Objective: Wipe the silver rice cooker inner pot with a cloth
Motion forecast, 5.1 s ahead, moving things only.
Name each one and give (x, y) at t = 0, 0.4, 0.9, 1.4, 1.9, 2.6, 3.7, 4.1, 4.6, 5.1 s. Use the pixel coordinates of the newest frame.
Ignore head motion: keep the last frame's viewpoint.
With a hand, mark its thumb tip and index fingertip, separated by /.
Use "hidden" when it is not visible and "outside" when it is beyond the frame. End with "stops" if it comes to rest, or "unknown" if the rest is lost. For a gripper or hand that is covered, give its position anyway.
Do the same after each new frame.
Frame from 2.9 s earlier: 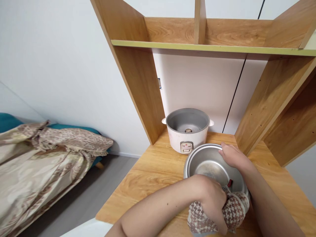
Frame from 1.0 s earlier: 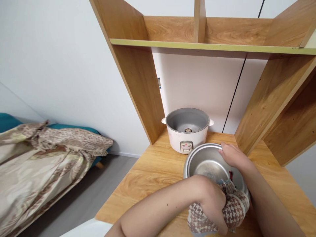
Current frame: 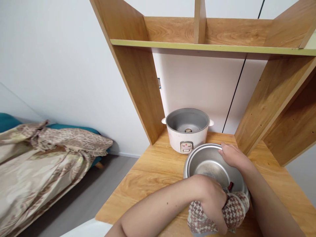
left hand: outside/(216, 211) outside/(215, 210) outside/(213, 210) outside/(212, 211) outside/(210, 215) outside/(208, 212) outside/(207, 220) outside/(214, 213) outside/(215, 212) outside/(215, 211)
right hand: (220, 150)/(221, 150) (220, 149)/(221, 151) (220, 150)/(221, 150) (220, 150)/(221, 150) (220, 150)/(221, 151) (219, 147)/(225, 156) (227, 151)/(231, 156) (222, 150)/(224, 152) stops

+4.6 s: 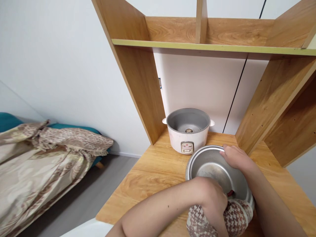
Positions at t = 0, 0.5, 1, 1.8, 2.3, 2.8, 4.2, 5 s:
left hand: outside/(216, 213) outside/(216, 212) outside/(216, 215) outside/(215, 214) outside/(216, 215) outside/(216, 210) outside/(216, 213) (217, 231)/(214, 215)

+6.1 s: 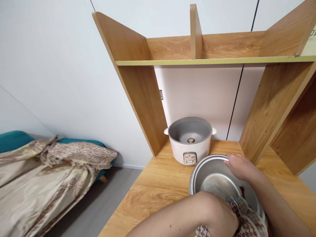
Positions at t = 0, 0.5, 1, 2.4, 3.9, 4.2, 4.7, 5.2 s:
silver rice cooker inner pot: (227, 194) (225, 193) (224, 192) stops
brown and white houndstooth cloth: (241, 223) (243, 226) (241, 222) (233, 235) (234, 235) (233, 229) stops
left hand: outside outside/(224, 236) outside/(215, 232) outside/(219, 235) outside/(221, 229) outside/(220, 231) outside/(223, 229) outside/(225, 230)

